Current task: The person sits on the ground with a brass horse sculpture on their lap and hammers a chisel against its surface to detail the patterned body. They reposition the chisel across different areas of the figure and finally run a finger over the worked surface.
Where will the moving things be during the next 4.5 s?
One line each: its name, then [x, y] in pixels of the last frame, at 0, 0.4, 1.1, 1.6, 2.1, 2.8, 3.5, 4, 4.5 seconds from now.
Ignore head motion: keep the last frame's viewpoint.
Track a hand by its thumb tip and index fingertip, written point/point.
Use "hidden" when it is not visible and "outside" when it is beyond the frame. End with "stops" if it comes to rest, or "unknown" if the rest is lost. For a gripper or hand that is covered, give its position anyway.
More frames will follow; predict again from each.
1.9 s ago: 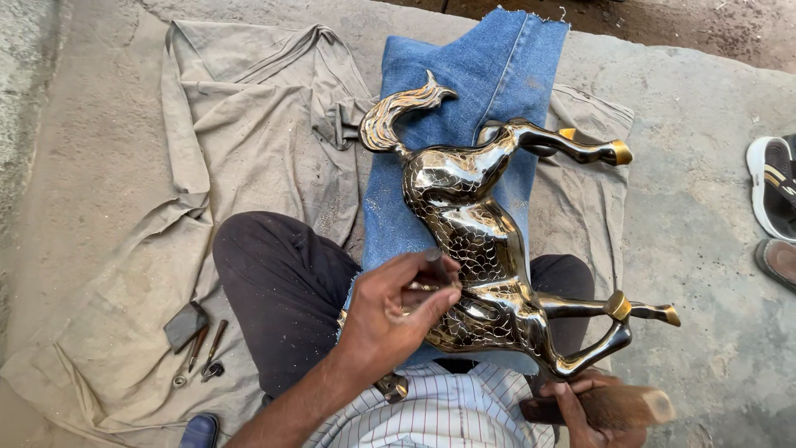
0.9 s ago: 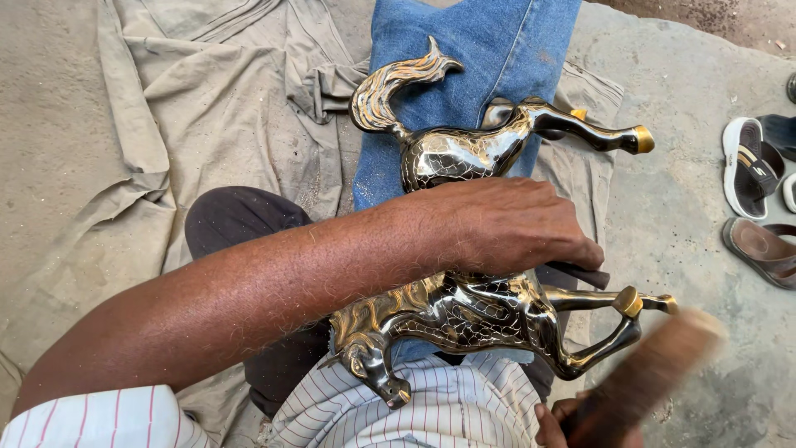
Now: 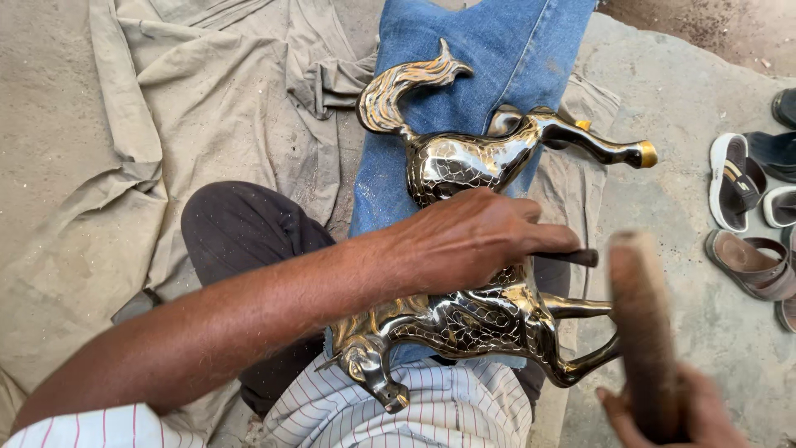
dark metal chisel: [560, 255] [521, 220] [474, 222] [473, 237] [537, 240] [570, 260] [530, 220] [525, 225] [483, 214]
wooden mallet stick: [644, 336] [754, 211] [647, 205] [633, 245] outside [776, 335] [763, 328] [687, 249] [728, 110]
left hand: [529, 252]/[573, 246] [509, 249]/[527, 200] [484, 252]/[475, 208] [486, 260]/[471, 224] [519, 268]/[544, 215] [530, 276]/[577, 244] [519, 255]/[536, 198] [516, 255]/[523, 203] [497, 245]/[480, 196]
right hand: [630, 372]/[645, 379] [681, 313]/[704, 280] [725, 284]/[706, 206] [744, 308]/[721, 228] [681, 367]/[726, 317] [672, 373]/[686, 353] [674, 379]/[707, 353] [737, 300]/[751, 271] [729, 273]/[741, 232]

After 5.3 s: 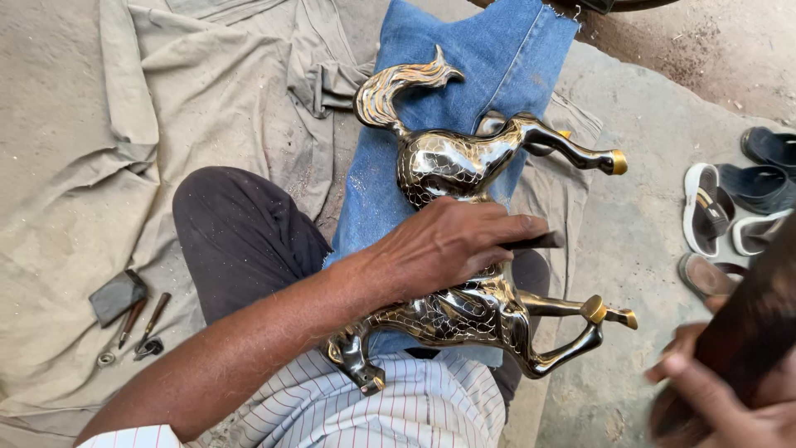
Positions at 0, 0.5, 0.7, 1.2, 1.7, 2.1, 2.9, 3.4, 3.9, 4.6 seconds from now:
dark metal chisel: [532, 241] [556, 278] [552, 263] [526, 238] [556, 267] [571, 280] [421, 244] [462, 186] [520, 169] [525, 153]
wooden mallet stick: [740, 336] [622, 363] [670, 405] [720, 373] [685, 382] [618, 403] [575, 423] [609, 383] [624, 368] [652, 94]
left hand: [511, 263]/[544, 226] [529, 262]/[566, 266] [517, 263]/[561, 251] [514, 263]/[536, 217] [522, 268]/[560, 256] [538, 266]/[577, 269] [439, 271]/[432, 244] [477, 216]/[468, 189] [521, 199]/[518, 161] [528, 187]/[519, 145]
right hand: [655, 356]/[682, 335] [561, 402]/[588, 397] [575, 397]/[600, 394] [653, 364]/[688, 346] [584, 400]/[607, 398] [534, 408]/[548, 407] [551, 405]/[541, 393] [548, 355]/[538, 345] [570, 338]/[579, 340] [662, 174]/[683, 118]

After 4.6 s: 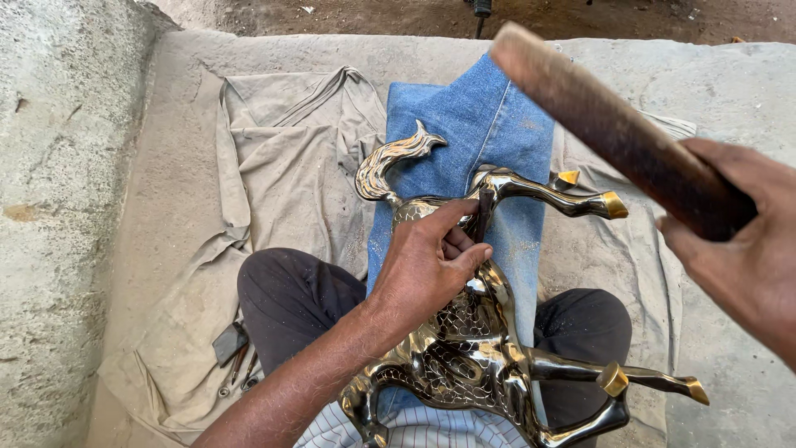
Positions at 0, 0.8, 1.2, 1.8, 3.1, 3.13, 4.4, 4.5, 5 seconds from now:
dark metal chisel: [483, 217] [454, 236] [486, 244] [503, 242] [445, 252] [443, 252] [429, 274] [433, 281] [444, 288]
wooden mallet stick: [622, 131] [575, 200] [775, 204] [678, 187] [795, 409] [781, 386] [506, 271] [544, 214] [499, 282]
left hand: [487, 253]/[479, 208] [478, 262]/[457, 243] [493, 277]/[482, 231] [501, 274]/[501, 226] [464, 284]/[451, 258] [464, 284]/[450, 258] [455, 295]/[436, 280] [459, 300]/[438, 285] [465, 301]/[442, 284]
right hand: [659, 220]/[669, 151] [672, 234]/[632, 167] [657, 280]/[693, 210] [699, 304]/[696, 230] [697, 405]/[732, 362] [691, 393]/[724, 341] [610, 329]/[584, 247] [589, 326]/[604, 244] [619, 361]/[573, 259]

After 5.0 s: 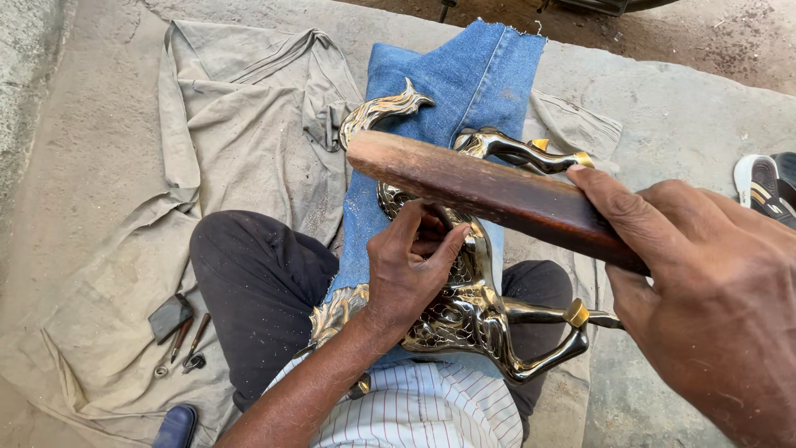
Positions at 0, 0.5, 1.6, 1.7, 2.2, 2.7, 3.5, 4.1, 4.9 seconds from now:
dark metal chisel: [445, 219] [458, 211] [519, 215] [523, 223] [459, 204] [445, 212] [439, 227] [434, 238] [460, 230]
wooden mallet stick: [510, 199] [527, 200] [658, 255] [634, 279] [700, 280] [564, 170] [503, 237] [638, 162] [529, 226]
left hand: [465, 230]/[444, 215] [474, 229]/[455, 205] [500, 242]/[520, 206] [500, 246]/[525, 210] [471, 230]/[459, 197] [464, 232]/[449, 209] [456, 244]/[437, 233] [463, 248]/[442, 235] [474, 243]/[460, 226]
right hand: [607, 258]/[580, 170] [620, 248]/[601, 169] [631, 358]/[650, 345] [623, 360]/[644, 349] [632, 358]/[662, 336] [656, 263]/[647, 178] [618, 272]/[589, 185] [591, 289]/[622, 202] [613, 287]/[603, 206]

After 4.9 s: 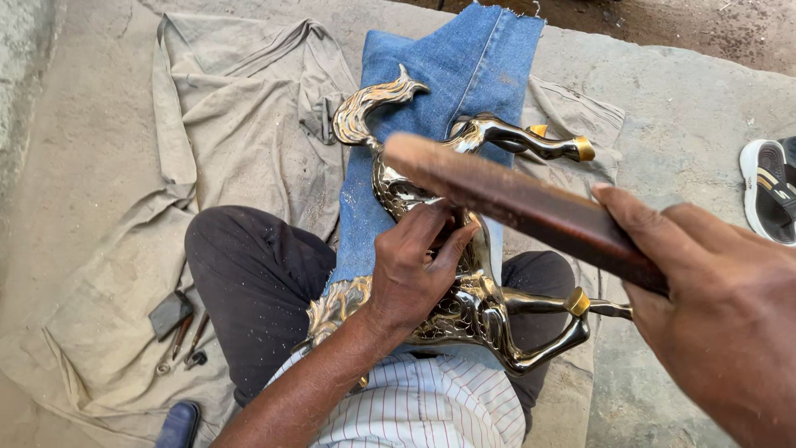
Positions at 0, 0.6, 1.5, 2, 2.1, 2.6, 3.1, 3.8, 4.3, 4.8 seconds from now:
dark metal chisel: [456, 218] [489, 202] [530, 237] [457, 209] [443, 213] hidden hidden hidden hidden [487, 220]
wooden mallet stick: [529, 212] [625, 143] [602, 303] [667, 286] [709, 254] [528, 238] [498, 246] [496, 249] [512, 222] [630, 148]
left hand: [472, 230]/[457, 213] [491, 226]/[487, 189] [506, 249]/[525, 233] [470, 234]/[463, 199] [462, 237]/[447, 215] [458, 242]/[447, 222] [454, 249]/[440, 222] [458, 256]/[444, 236] [467, 253]/[458, 232] [490, 241]/[487, 214]
right hand: [616, 273]/[605, 188] [638, 258]/[667, 204] [574, 384]/[605, 367] [609, 373]/[640, 345] [626, 360]/[660, 337] [656, 307]/[636, 233] [638, 308]/[619, 230] [653, 319]/[629, 244] [637, 307]/[627, 234] [652, 277]/[672, 253]

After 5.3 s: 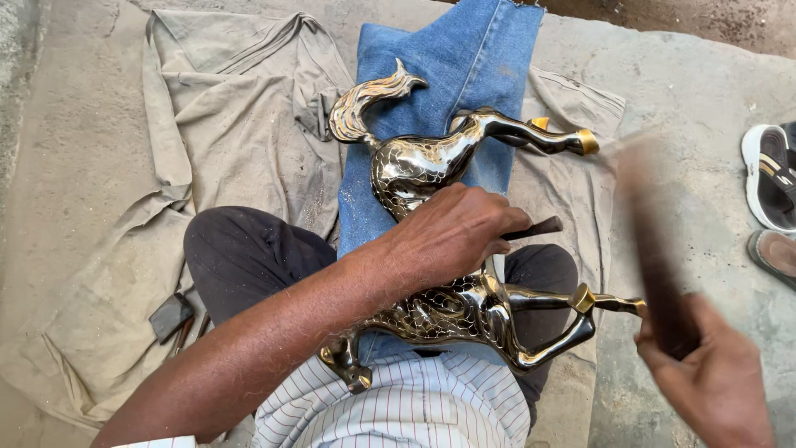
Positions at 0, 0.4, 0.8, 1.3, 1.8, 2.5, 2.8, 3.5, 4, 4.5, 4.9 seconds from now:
dark metal chisel: [530, 231] [505, 218] [443, 230] hidden hidden hidden hidden [498, 221] [535, 242] [550, 257] [543, 260]
wooden mallet stick: [653, 249] [712, 288] [625, 245] [518, 234] [504, 247] [487, 250] [497, 226] [572, 205] [605, 274] [704, 345] [652, 345]
left hand: [507, 252]/[512, 230] [507, 246]/[522, 210] [469, 247]/[453, 225] [464, 248]/[454, 232] [463, 255]/[452, 231] [467, 261]/[458, 238] [475, 247]/[462, 226] [497, 246]/[495, 213] [512, 259]/[520, 239] [522, 276]/[561, 245] [519, 265]/[552, 249]
right hand: [633, 333]/[650, 313] [622, 358]/[641, 341] [639, 325]/[666, 298] [659, 320]/[646, 244] [648, 327]/[632, 250] [625, 293]/[612, 252] [639, 294]/[626, 238] [656, 287]/[671, 264] [609, 356]/[627, 332] [591, 408]/[614, 396] [565, 438]/[596, 376]

